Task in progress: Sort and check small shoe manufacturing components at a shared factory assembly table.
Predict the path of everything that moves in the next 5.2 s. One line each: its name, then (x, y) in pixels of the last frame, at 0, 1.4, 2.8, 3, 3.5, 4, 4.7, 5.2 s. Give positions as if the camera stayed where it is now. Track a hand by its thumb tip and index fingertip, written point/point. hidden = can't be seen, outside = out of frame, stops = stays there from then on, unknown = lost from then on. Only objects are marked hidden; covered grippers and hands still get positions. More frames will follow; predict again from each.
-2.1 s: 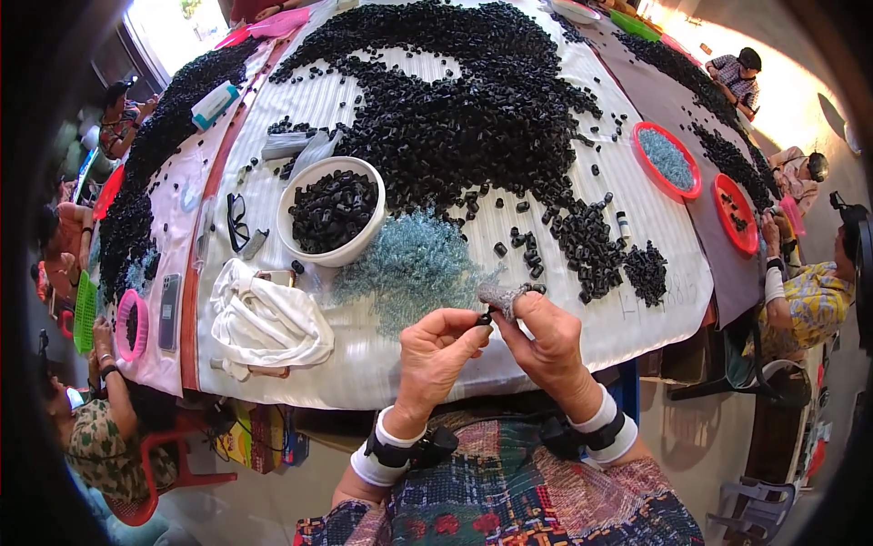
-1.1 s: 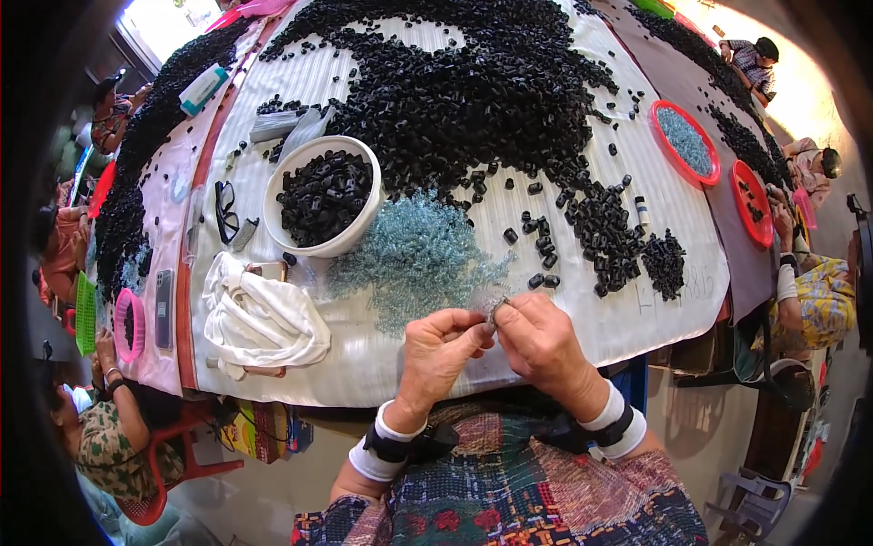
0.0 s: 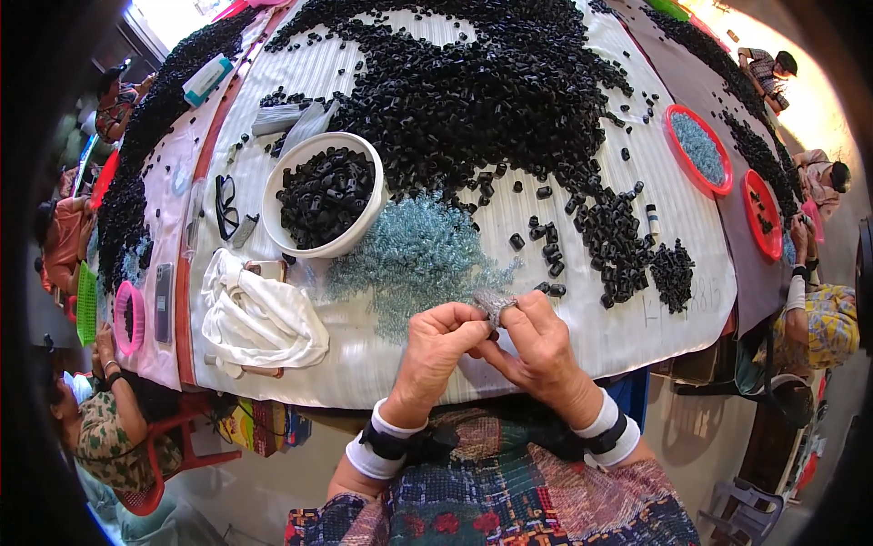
small black plastic cap: (492, 333) (497, 334) (509, 312) (508, 318) (509, 334) (508, 332) (513, 330) (508, 336)
left hand: (483, 322)/(488, 322) (487, 324)/(493, 325) (493, 313)/(500, 305) (491, 319)/(500, 312) (495, 330)/(501, 324) (498, 332)/(503, 330) (501, 328)/(510, 328) (502, 334)/(503, 338)
right hand: (483, 342)/(502, 320) (492, 339)/(511, 325) (502, 338)/(516, 315) (500, 338)/(517, 313) (500, 347)/(518, 325) (499, 345)/(516, 325) (524, 331)/(526, 308) (520, 338)/(522, 319)

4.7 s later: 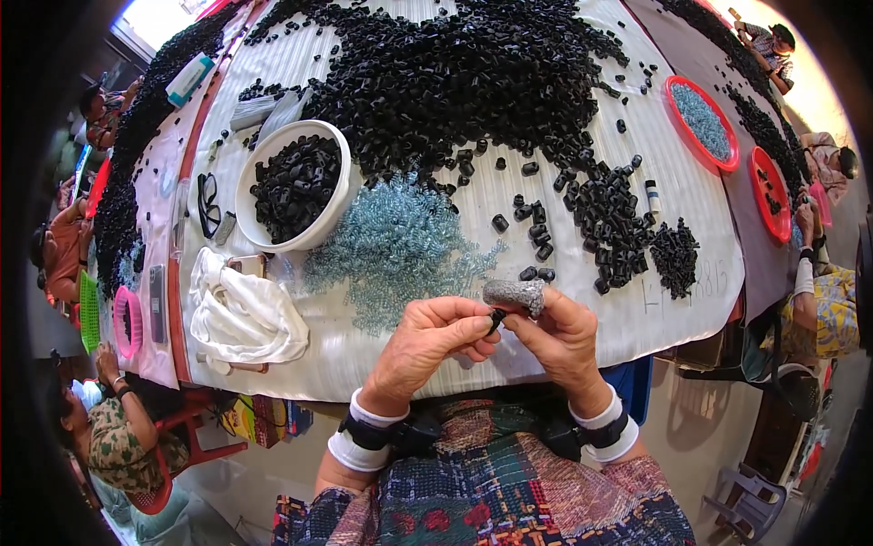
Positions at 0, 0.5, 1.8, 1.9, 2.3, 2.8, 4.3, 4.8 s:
left hand: (481, 317)/(493, 317) (482, 325)/(485, 328) (483, 312)/(492, 310) (482, 315)/(491, 312) (479, 310)/(491, 307) (488, 329)/(496, 328) (471, 302)/(469, 301) (483, 289)/(477, 274)
right hand: (507, 320)/(508, 295) (503, 327)/(503, 308) (489, 326)/(507, 309) (489, 326)/(507, 312) (488, 325)/(510, 315) (492, 340)/(513, 328) (482, 328)/(482, 289) (495, 309)/(494, 282)

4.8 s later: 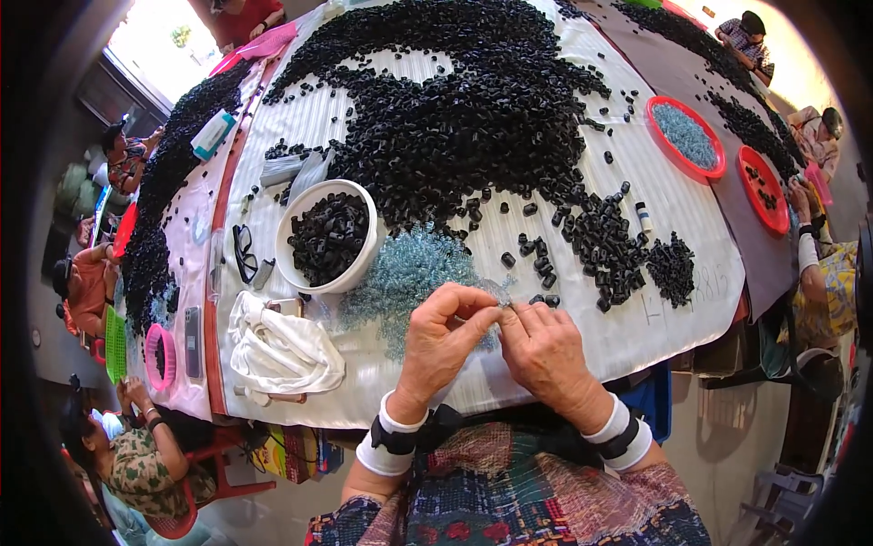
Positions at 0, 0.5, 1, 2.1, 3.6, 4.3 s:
small black plastic cap: hidden hidden hidden hidden (489, 304) (481, 348)
left hand: (496, 316)/(490, 304) (495, 320)/(495, 321) (476, 326)/(497, 325) (477, 347)/(492, 338) (469, 341)/(479, 324) (468, 341)/(477, 331)
right hand: (509, 333)/(506, 310) (509, 336)/(507, 316) (482, 380)/(466, 331) (536, 266)/(530, 242) (500, 318)/(494, 299) (526, 275)/(514, 259)

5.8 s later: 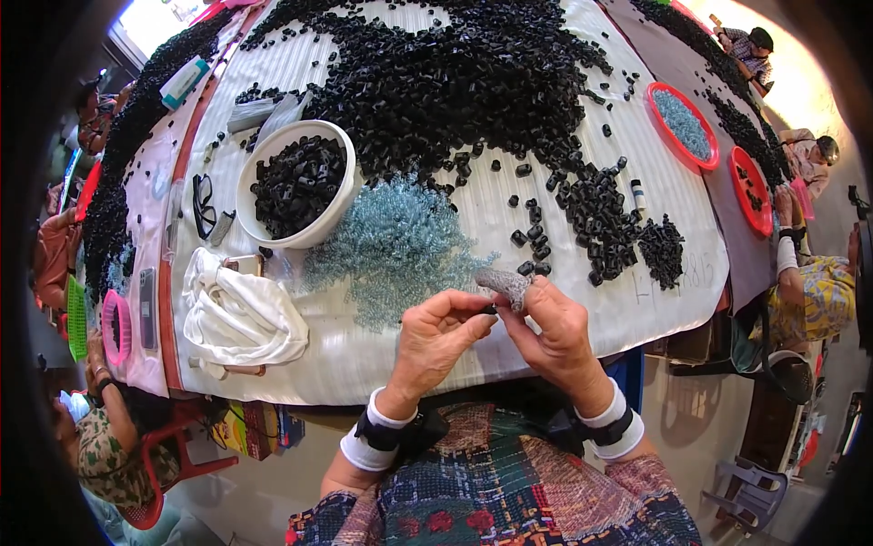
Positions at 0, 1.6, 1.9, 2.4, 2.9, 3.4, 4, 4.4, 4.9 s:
small black plastic insert: hidden (504, 247) (497, 285) (494, 292) hidden hidden hidden hidden hidden
left hand: (489, 322)/(488, 303) (479, 310)/(481, 295) (480, 309)/(480, 295) (483, 311)/(480, 298) (486, 314)/(485, 301) (485, 310)/(487, 301) stops
right hand: (508, 312)/(509, 299) (517, 243)/(504, 217) (508, 289)/(504, 263) (503, 297)/(501, 274) (509, 304)/(510, 296) (508, 310)/(509, 302) (479, 323)/(492, 297) (485, 318)/(503, 305) (486, 316)/(507, 314)

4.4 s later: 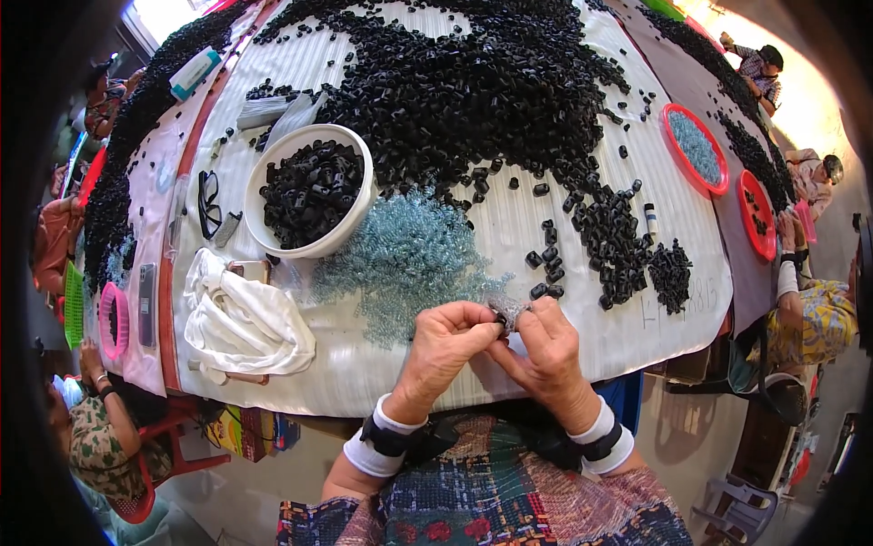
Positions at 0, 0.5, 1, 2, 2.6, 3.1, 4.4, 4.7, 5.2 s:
small black plastic cap: (501, 324) (502, 329) (445, 291) (312, 200) hidden hidden hidden hidden hidden
tiny translucent blue component: hidden hidden hidden hidden hidden (510, 294) (510, 281) (505, 275) (512, 296)
left hand: (493, 324)/(495, 322) (496, 325)/(498, 325) (504, 334)/(503, 332) (303, 205)/(314, 203) (399, 271)/(408, 257) (506, 308)/(503, 288) (505, 289)/(501, 276) (504, 279)/(498, 287) (503, 291)/(504, 297)
right hand: (496, 339)/(516, 328) (497, 336)/(518, 336) (500, 344)/(526, 341) (560, 259)/(562, 247) (518, 284)/(513, 267) (525, 294)/(526, 263) (524, 282)/(528, 256) (528, 287)/(536, 262) (528, 292)/(533, 264)

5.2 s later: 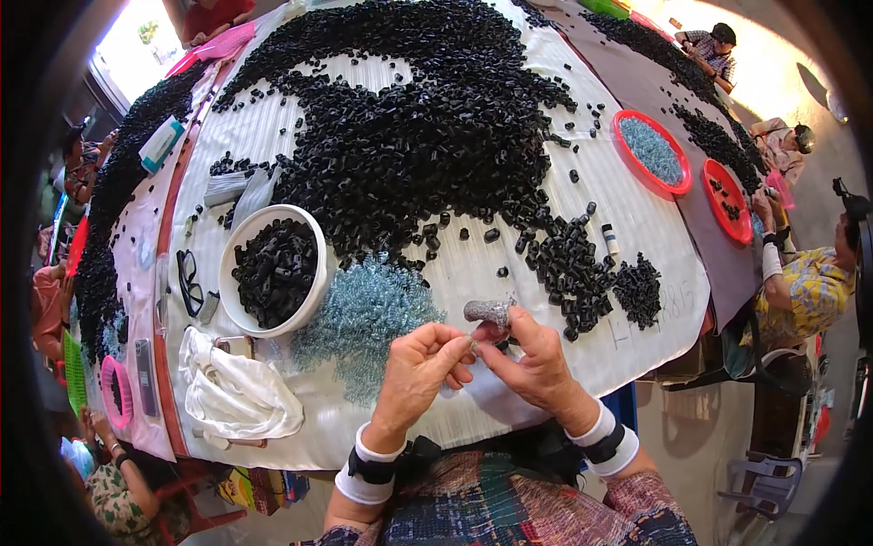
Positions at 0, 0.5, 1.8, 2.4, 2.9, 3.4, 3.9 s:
tiny translucent blue component: (473, 344) (458, 357) (457, 362) hidden hidden hidden hidden
small black plastic cap: hidden hidden (482, 329) (477, 377) (464, 362) (470, 365) (475, 367)
left hand: (464, 340)/(467, 344) (450, 356)/(452, 349) (447, 364)/(455, 353) (461, 376)/(476, 370) (447, 365)/(466, 359) (451, 368)/(464, 360) (461, 376)/(465, 359)
right hand: (489, 338)/(489, 311) (510, 303)/(503, 286) (490, 336)/(482, 307) (480, 384)/(481, 342) (482, 375)/(483, 338) (487, 362)/(489, 346) (488, 365)/(487, 350)

